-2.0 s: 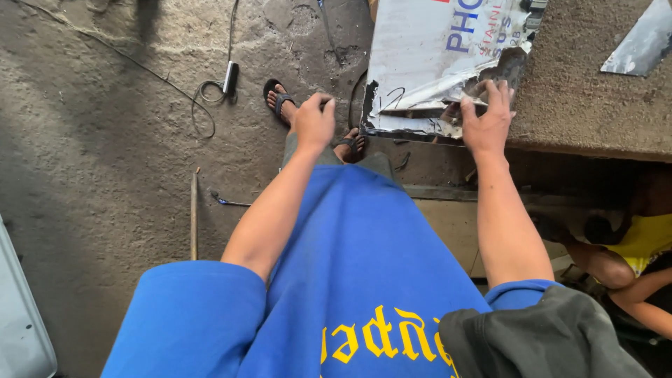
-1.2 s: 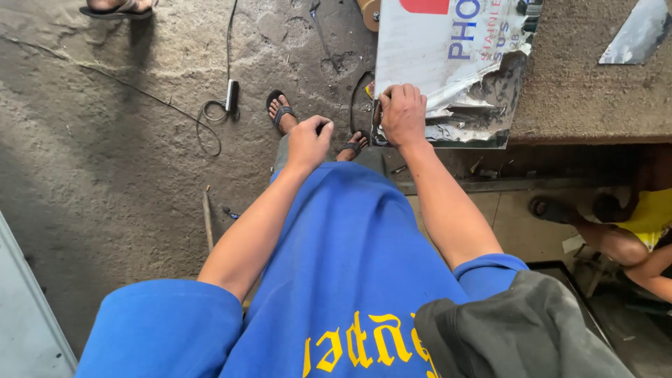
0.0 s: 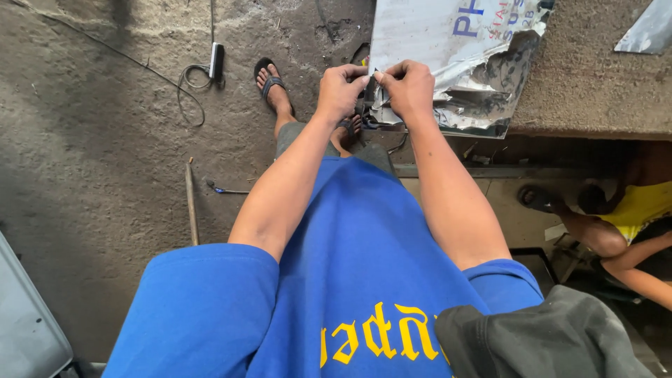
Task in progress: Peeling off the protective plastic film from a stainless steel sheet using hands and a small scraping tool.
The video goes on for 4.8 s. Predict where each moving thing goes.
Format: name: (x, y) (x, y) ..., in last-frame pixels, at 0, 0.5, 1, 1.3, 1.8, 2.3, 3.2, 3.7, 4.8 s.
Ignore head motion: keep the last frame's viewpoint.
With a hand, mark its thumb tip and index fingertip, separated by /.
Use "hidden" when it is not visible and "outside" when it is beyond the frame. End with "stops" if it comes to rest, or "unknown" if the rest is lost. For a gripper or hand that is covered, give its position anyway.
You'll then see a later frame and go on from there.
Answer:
white printed protective film: (439, 50) (439, 53) (440, 53) (438, 52) (443, 41) (445, 43) (444, 43) (449, 27) (451, 24)

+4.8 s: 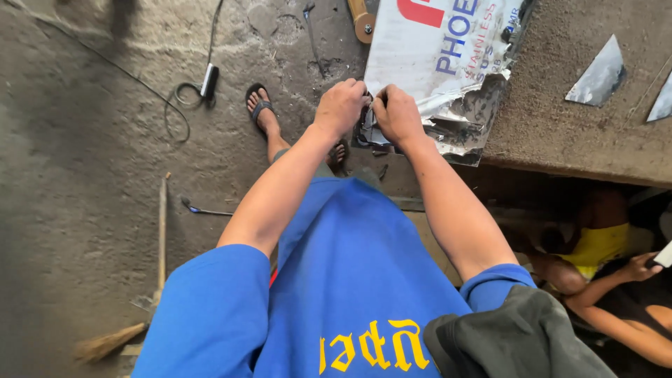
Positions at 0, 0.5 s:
white printed protective film: (433, 65) (452, 30)
left hand: (366, 100)/(361, 94) (297, 105)/(291, 103)
right hand: (376, 99)/(380, 99) (424, 177)/(435, 165)

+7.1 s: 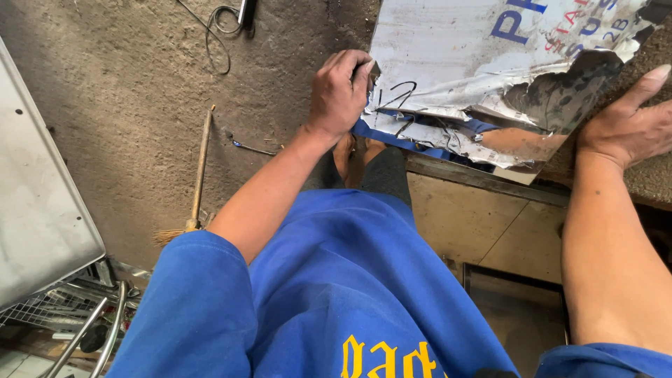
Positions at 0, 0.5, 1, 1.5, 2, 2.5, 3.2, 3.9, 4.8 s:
white printed protective film: (472, 58) (471, 58) (472, 53) (469, 51) (470, 54) (471, 54) (471, 42) stops
left hand: (370, 64)/(370, 62) (367, 63)/(368, 59) (359, 71)/(364, 82) (350, 66)/(362, 77) (365, 77)/(371, 60) (356, 71)/(359, 86) (356, 57)/(362, 80) (367, 70)/(363, 78) (354, 65)/(359, 79)

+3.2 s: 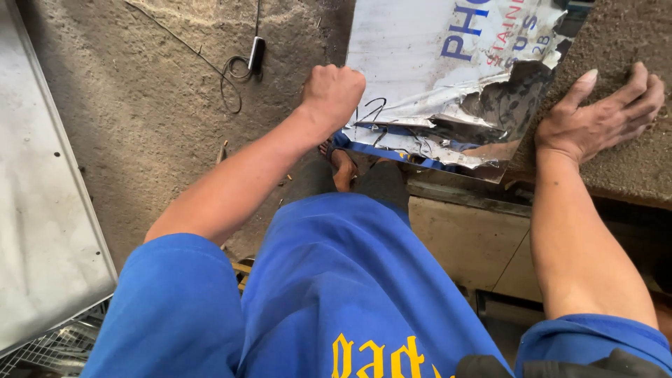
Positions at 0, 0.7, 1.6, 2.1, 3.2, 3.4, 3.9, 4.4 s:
left hand: (338, 82)/(344, 100) (347, 90)/(344, 98) (335, 87)/(341, 99) (344, 93)/(340, 99) (339, 88)/(339, 96) (341, 92)/(339, 89) (329, 96)/(339, 104) (326, 92)/(340, 94)

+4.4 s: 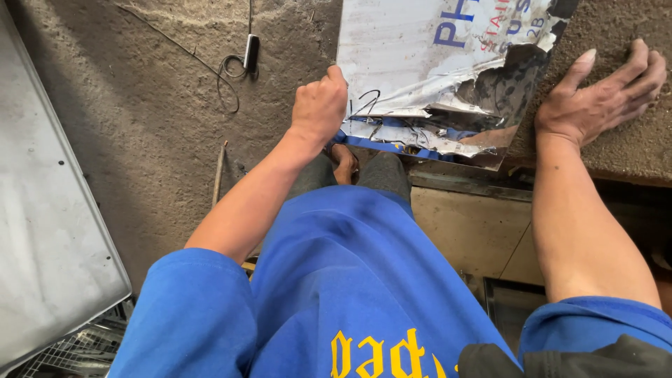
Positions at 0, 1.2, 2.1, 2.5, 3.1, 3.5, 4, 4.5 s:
small dark scraping tool: hidden hidden (336, 84) (328, 90) (318, 84) (311, 80) (331, 91) (331, 87)
left hand: (320, 88)/(334, 89) (328, 94)/(337, 94) (334, 81)/(327, 90) (338, 87)/(326, 86) (325, 86)/(330, 86) (322, 77)/(325, 77) (335, 87)/(337, 85) (333, 86)/(337, 84)

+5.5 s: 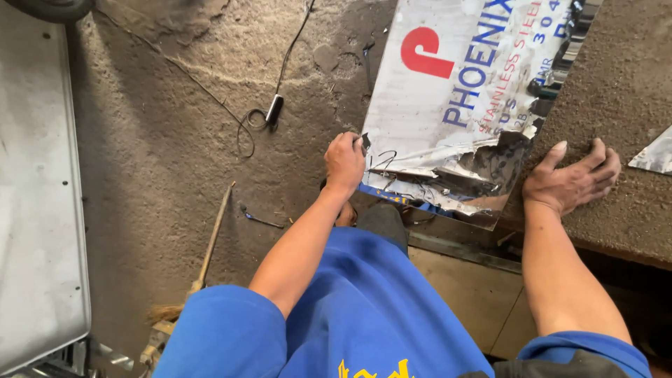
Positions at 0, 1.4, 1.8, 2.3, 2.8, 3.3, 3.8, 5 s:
white printed protective film: (452, 105) (435, 124) (435, 126) (435, 122) (434, 129) stops
small dark scraping tool: hidden hidden (332, 141) (347, 140) (363, 138) (351, 142) (346, 143) (357, 129)
left hand: (357, 143)/(359, 143) (357, 139)/(357, 143) (339, 138)/(342, 135) (359, 136)/(359, 144) (355, 135)/(356, 142) (355, 139)/(355, 140) (357, 141)/(355, 135) (354, 125)/(353, 128)

